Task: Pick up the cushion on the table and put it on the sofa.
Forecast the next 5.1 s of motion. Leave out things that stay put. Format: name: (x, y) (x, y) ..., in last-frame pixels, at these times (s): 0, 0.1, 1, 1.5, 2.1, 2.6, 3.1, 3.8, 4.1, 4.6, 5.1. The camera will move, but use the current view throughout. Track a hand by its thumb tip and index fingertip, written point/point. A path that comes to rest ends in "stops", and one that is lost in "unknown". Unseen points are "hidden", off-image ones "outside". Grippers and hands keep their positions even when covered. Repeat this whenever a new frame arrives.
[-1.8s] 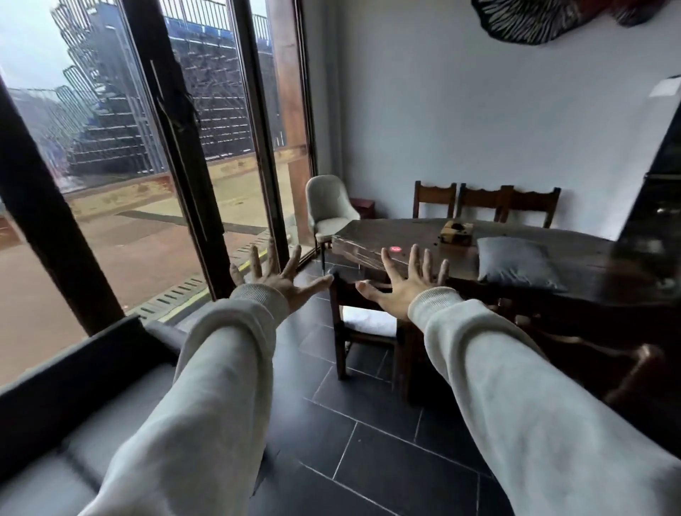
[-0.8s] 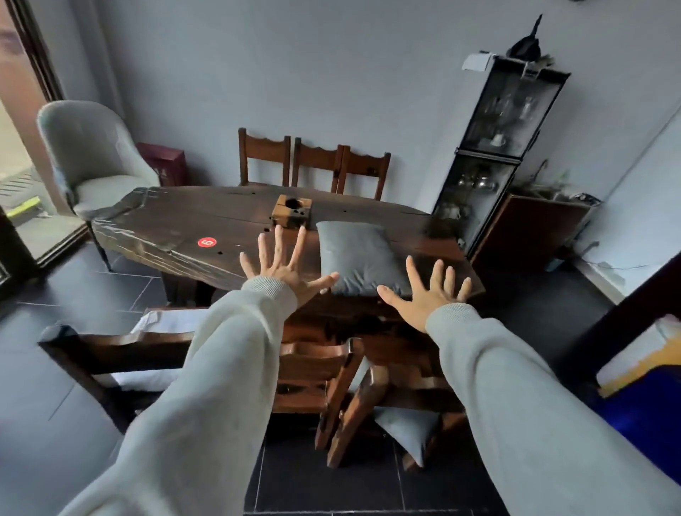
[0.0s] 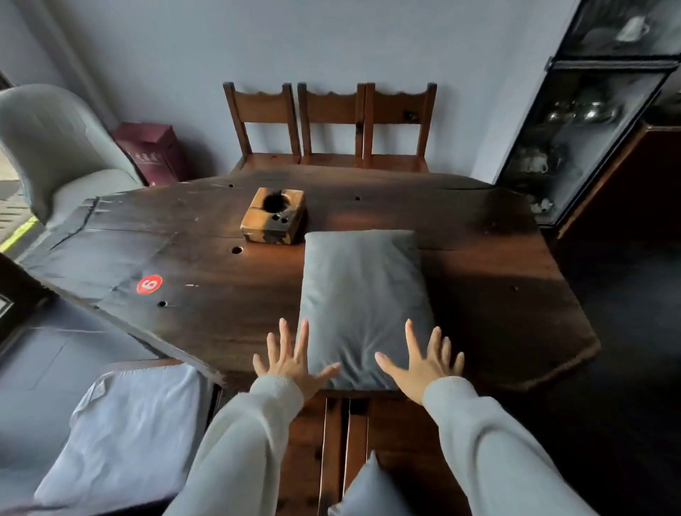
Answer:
large gray cushion: (364, 303) (364, 303) (360, 325) (51, 376) hidden hidden hidden hidden hidden outside outside
left hand: (341, 363)/(302, 317) (354, 344)/(320, 305) (350, 306)/(315, 284) (63, 357)/(127, 266) unknown
right hand: (379, 352)/(413, 320) (382, 330)/(415, 303) (380, 315)/(417, 288) (153, 293)/(186, 190) unknown

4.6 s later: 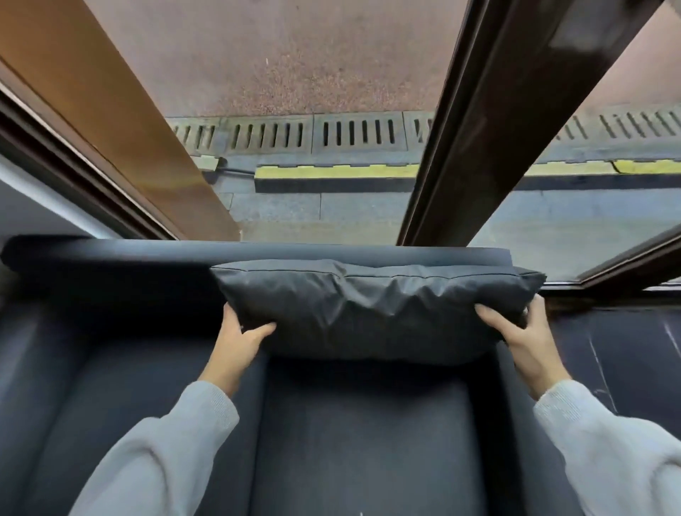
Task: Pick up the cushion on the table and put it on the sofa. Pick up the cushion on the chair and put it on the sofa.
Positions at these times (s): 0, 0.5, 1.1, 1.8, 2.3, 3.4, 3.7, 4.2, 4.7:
large gray cushion: (375, 311) (377, 318) (373, 319) (370, 294) stops
left hand: (273, 324)/(249, 296) (288, 317)/(270, 291) (309, 319)/(257, 298) unknown
right hand: (478, 307)/(502, 288) (479, 287)/(499, 282) (454, 326)/(509, 306) unknown

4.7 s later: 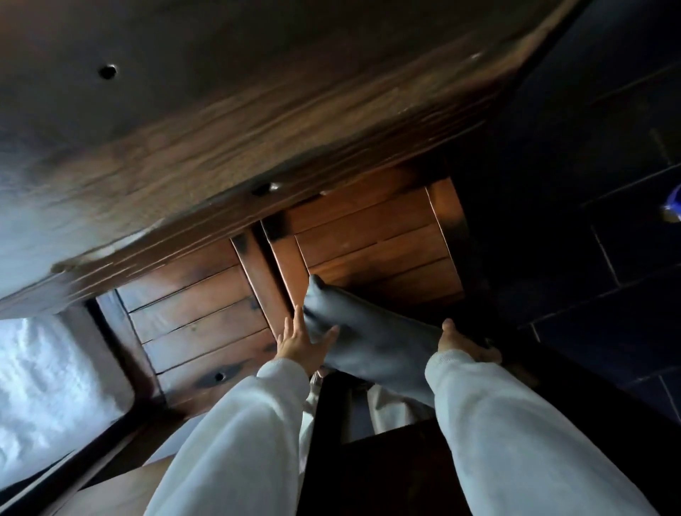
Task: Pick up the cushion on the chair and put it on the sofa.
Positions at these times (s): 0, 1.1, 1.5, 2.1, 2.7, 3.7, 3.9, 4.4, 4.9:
small narrow gray cushion: (372, 343) (57, 381) hidden hidden hidden outside outside outside outside
left hand: (338, 328)/(298, 305) outside unknown
right hand: (447, 319)/(486, 348) (186, 300)/(318, 254) unknown

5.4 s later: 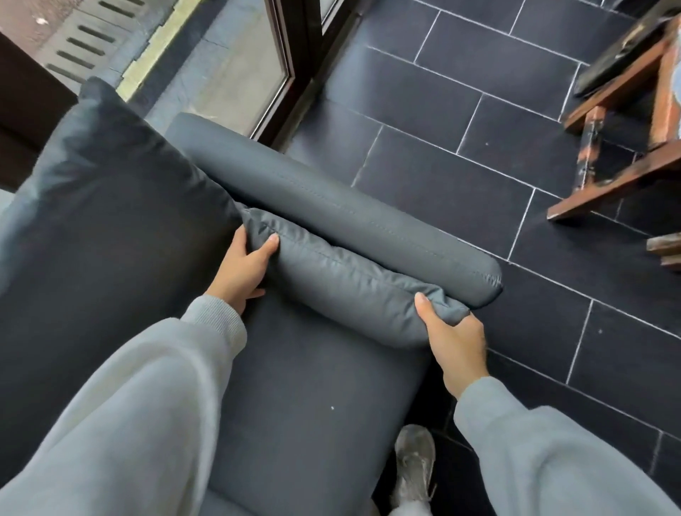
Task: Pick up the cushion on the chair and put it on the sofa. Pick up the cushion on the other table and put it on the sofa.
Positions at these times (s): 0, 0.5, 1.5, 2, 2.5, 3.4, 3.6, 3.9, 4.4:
left hand: (277, 231)/(263, 222) (288, 232)/(244, 219) unknown
right hand: (416, 295)/(432, 307) (433, 295)/(459, 304) unknown

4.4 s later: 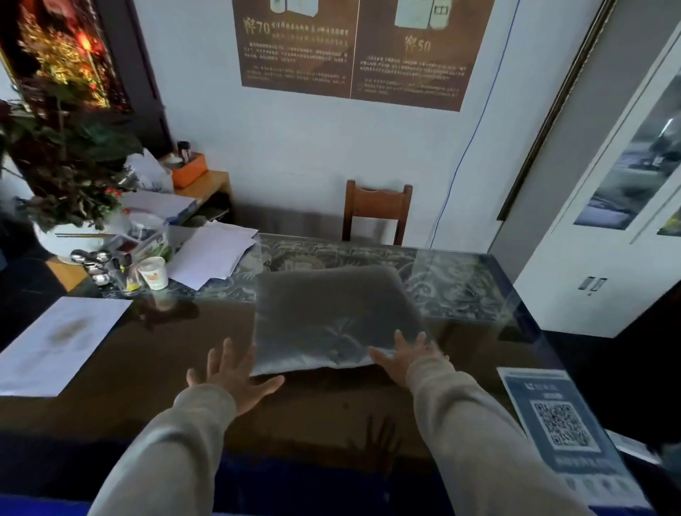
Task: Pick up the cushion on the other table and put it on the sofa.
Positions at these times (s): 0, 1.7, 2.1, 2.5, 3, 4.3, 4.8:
large gray cushion: (335, 317) (240, 349) outside hidden hidden hidden hidden
left hand: (281, 374)/(251, 338) (114, 392)/(88, 364) unknown
right hand: (370, 346)/(399, 327) (316, 292)/(304, 261) outside/(93, 472) unknown

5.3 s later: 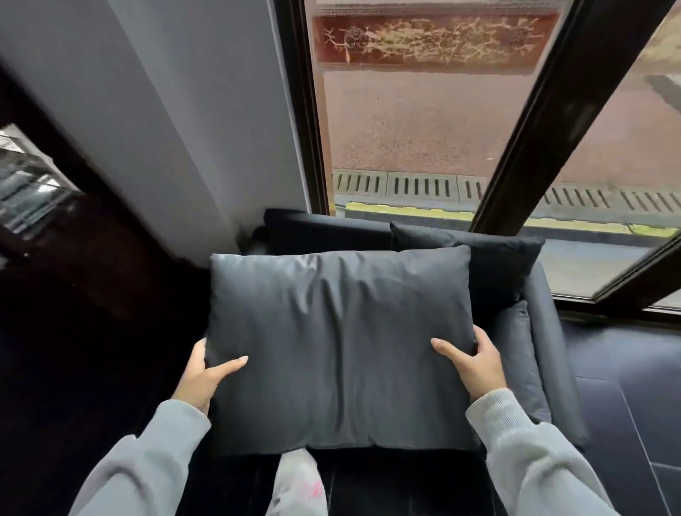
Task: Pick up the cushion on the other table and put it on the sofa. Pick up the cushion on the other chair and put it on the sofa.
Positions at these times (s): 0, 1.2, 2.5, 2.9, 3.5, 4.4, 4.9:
large gray cushion: (340, 349) (323, 259) (330, 262) (335, 260) (335, 260) hidden hidden
left hand: (248, 360)/(230, 332) (273, 250)/(256, 236) (297, 237)/(298, 219) (292, 238)/(290, 213) (347, 227)/(320, 194) unknown
right hand: (432, 344)/(446, 327) (351, 255)/(381, 241) (359, 241)/(363, 226) (361, 238)/(370, 217) (359, 219)/(376, 192) unknown

